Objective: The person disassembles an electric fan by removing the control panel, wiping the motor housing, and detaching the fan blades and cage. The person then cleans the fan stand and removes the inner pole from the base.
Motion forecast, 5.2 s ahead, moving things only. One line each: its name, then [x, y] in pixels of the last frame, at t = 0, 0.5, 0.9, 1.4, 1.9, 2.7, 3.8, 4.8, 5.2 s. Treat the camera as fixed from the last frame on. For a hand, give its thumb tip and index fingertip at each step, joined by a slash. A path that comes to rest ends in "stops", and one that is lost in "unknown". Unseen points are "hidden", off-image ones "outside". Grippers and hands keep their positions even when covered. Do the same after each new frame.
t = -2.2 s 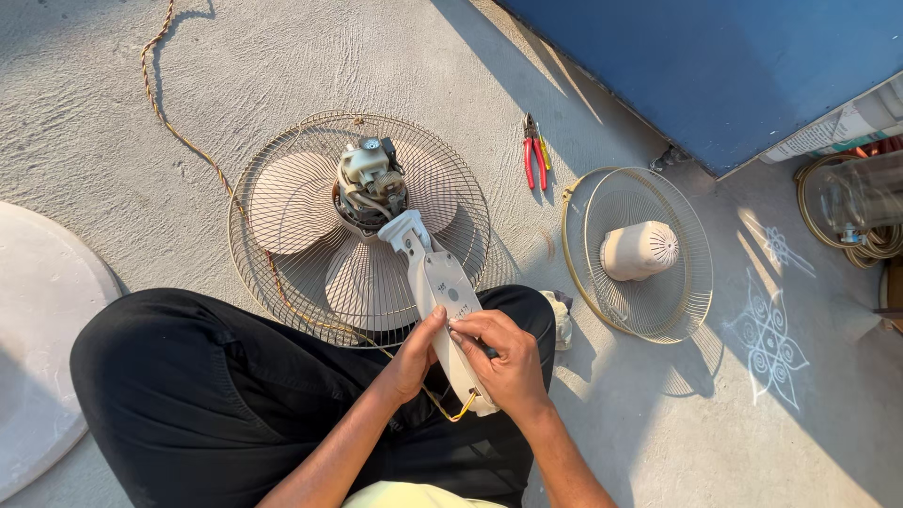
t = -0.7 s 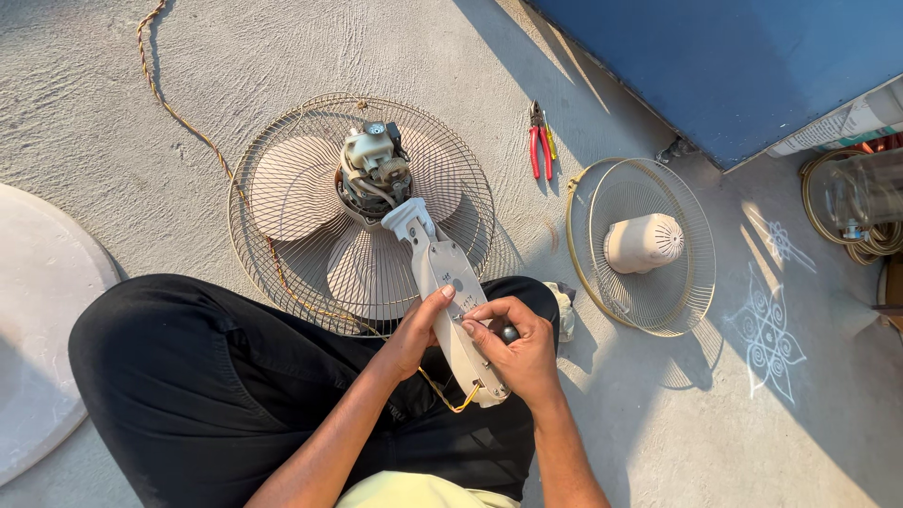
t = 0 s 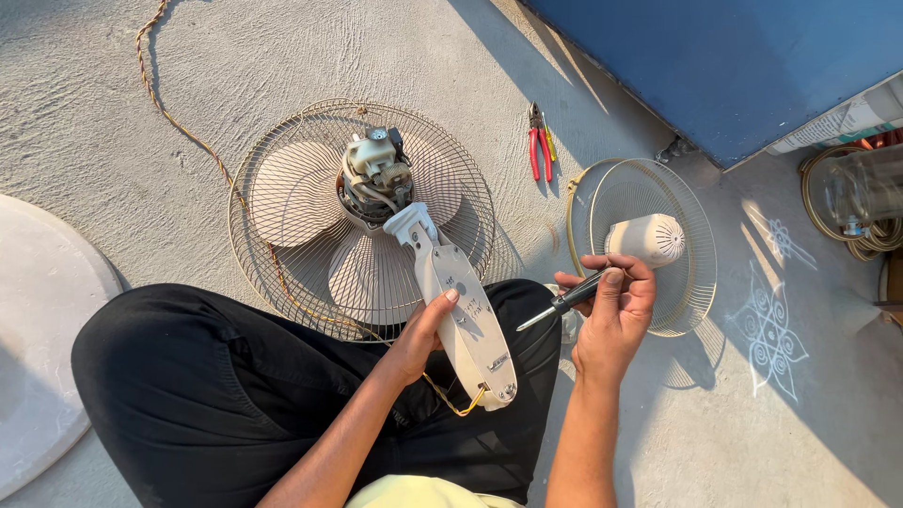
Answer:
black-handled screwdriver: [569, 299] [535, 280] [540, 299] [518, 301] [514, 299] [498, 290] stops
right hand: [613, 274]/[612, 263] [563, 272]/[564, 258] [549, 302]/[584, 276] [528, 305]/[562, 280] [525, 301]/[558, 276] [522, 292]/[525, 256] [507, 289]/[529, 259] [516, 293]/[538, 251] [501, 285]/[534, 248]

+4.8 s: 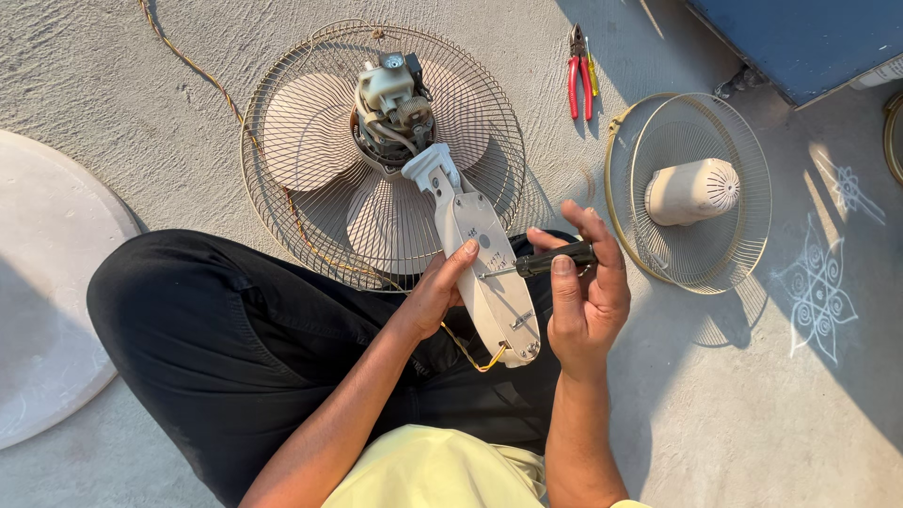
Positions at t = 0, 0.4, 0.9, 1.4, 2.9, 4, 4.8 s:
right hand: [557, 260]/[587, 213] [540, 248]/[583, 209] [539, 253]/[580, 213] [537, 253]/[572, 208] [553, 255]/[574, 210] [558, 249]/[583, 210] [545, 251]/[577, 220]

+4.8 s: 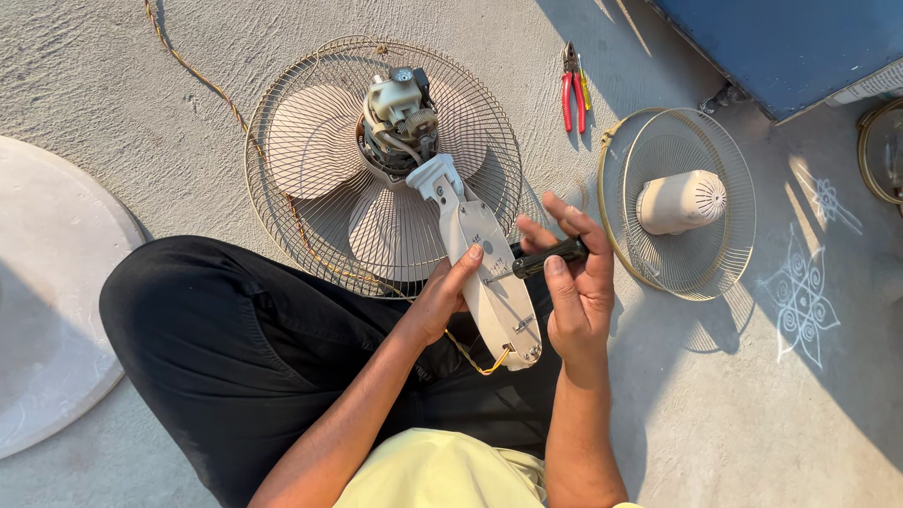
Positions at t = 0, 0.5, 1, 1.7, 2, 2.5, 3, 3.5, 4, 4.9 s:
left hand: [471, 249]/[490, 258] [472, 248]/[488, 256] [466, 246]/[488, 258] [449, 241]/[486, 250] [450, 241]/[489, 252] [450, 241]/[488, 253] [452, 243]/[483, 252] [451, 244]/[483, 254] [456, 245]/[489, 255] [459, 247]/[493, 262]
right hand: [541, 254]/[571, 223] [536, 263]/[547, 231] [564, 271]/[567, 244] [530, 258]/[569, 212] [533, 274]/[536, 241] [530, 269]/[550, 242] [548, 254]/[567, 239] [537, 248]/[559, 210] [540, 261]/[557, 234] [551, 301]/[548, 270]

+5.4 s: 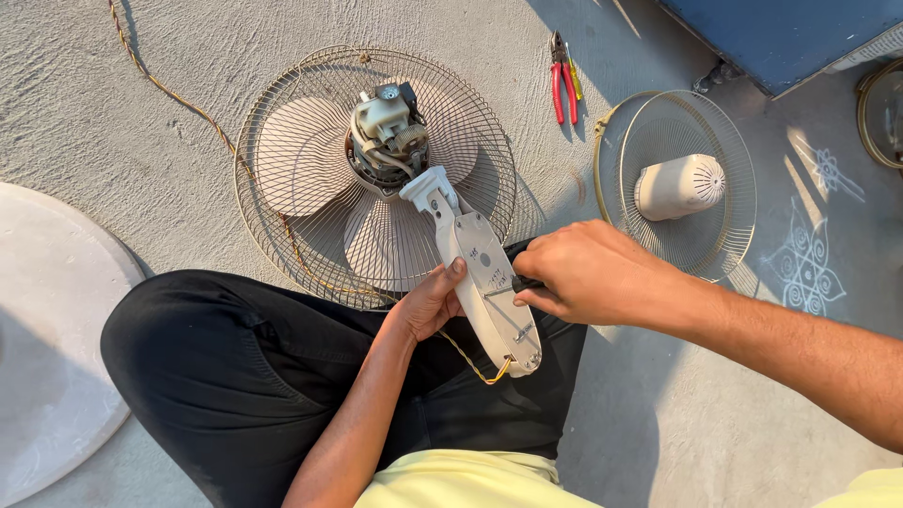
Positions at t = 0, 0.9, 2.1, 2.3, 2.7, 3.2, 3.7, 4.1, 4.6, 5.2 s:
fan head with motor, cage and control panel: [391, 179] [384, 179] [383, 187] [390, 188] [391, 203] [375, 122] [356, 102] [367, 109] [368, 136] [375, 124]
black-handled screwdriver: [516, 288] [491, 285] [559, 267] [548, 332] [529, 397] [487, 294] [453, 252] [438, 280] [457, 290] [447, 278]
left hand: [455, 259]/[484, 262] [454, 253]/[480, 260] [449, 259]/[480, 267] [459, 271]/[481, 271] [479, 308]/[478, 286] [444, 246]/[437, 217] [422, 203]/[420, 182] [401, 217]/[402, 203] [406, 242]/[400, 202] [408, 249]/[388, 220]
right hand: [520, 304]/[546, 281] [523, 289]/[528, 287] [555, 277]/[560, 271] [532, 333]/[533, 323] [511, 348]/[492, 340] [474, 297]/[458, 289] [446, 251]/[433, 255] [415, 274]/[413, 274] [443, 270]/[433, 279] [443, 267]/[431, 268]

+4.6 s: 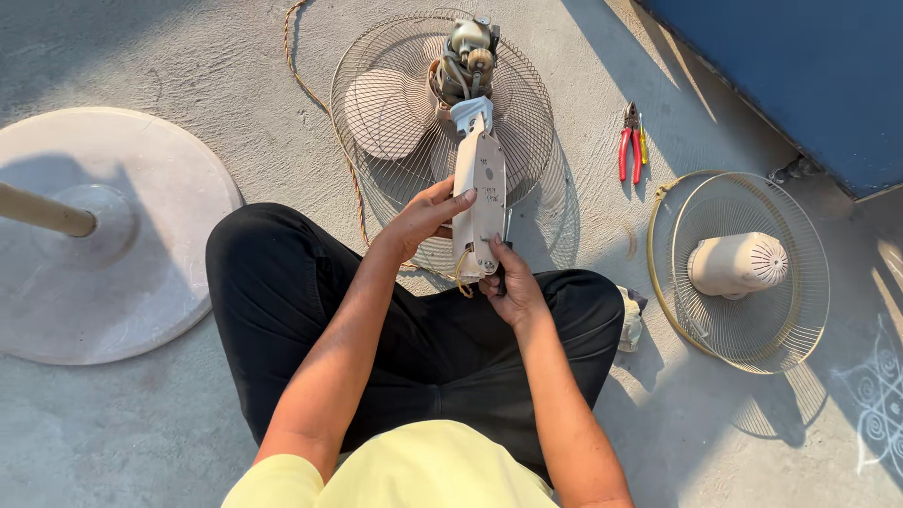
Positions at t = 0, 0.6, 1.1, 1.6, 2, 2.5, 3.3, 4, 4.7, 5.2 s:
fan head with motor, cage and control panel: [459, 113] [465, 107] [464, 109] [447, 106] [448, 108] [454, 106] [465, 117] [475, 117] [449, 86] [447, 93]
black-handled screwdriver: [505, 248] [500, 239] [525, 247] [486, 247] stops
crumpled cloth rag: [631, 319] [631, 319] [631, 319] [631, 319] [631, 319] [631, 319] [640, 311] [603, 215] [477, 39] [488, 78]
left hand: [471, 194]/[471, 176] [471, 208]/[459, 192] [462, 183]/[441, 143] [461, 134]/[426, 117] [473, 173]/[417, 116] [461, 172]/[425, 113] [435, 212]/[449, 136] [427, 175]/[425, 100] [450, 99]/[436, 50] [452, 105]/[434, 57]
right hand: [496, 238]/[486, 248] [497, 236]/[486, 240] [514, 247]/[527, 237] [513, 221]/[530, 215] [501, 199]/[519, 195] [498, 215]/[510, 206] [640, 312]/[653, 300] [619, 223]/[613, 215] [472, 68]/[478, 16] [473, 87]/[489, 70]

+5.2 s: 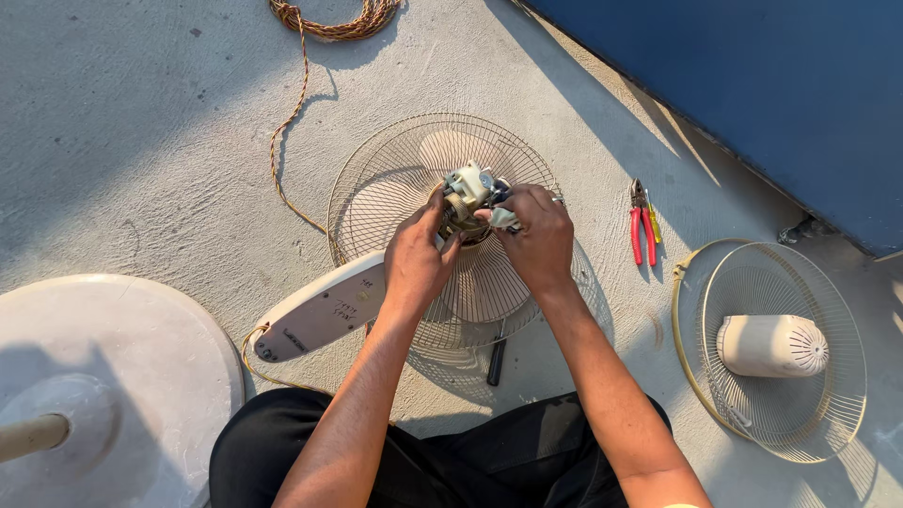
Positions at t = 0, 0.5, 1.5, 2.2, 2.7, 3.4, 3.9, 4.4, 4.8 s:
fan head with motor, cage and control panel: [456, 223] [462, 222] [465, 247] [460, 241] [458, 250] stops
crumpled cloth rag: [505, 214] [518, 254] [527, 258] [513, 239] [527, 233] [521, 241] [545, 227] [506, 263] [494, 280]
left hand: [462, 236]/[439, 184] [458, 228]/[440, 183] [478, 247]/[456, 210] [476, 245]/[457, 208] [459, 272]/[428, 219] [454, 252]/[446, 239] [450, 255]/[441, 241] [453, 255]/[443, 235] [452, 249]/[444, 230]
right hand: [487, 219]/[505, 202] [496, 243]/[511, 210] [535, 231]/[536, 230] [500, 246]/[513, 214] [511, 234]/[527, 215] [500, 246]/[518, 222] [535, 230]/[546, 206] [498, 251]/[505, 228] [486, 287]/[496, 259]

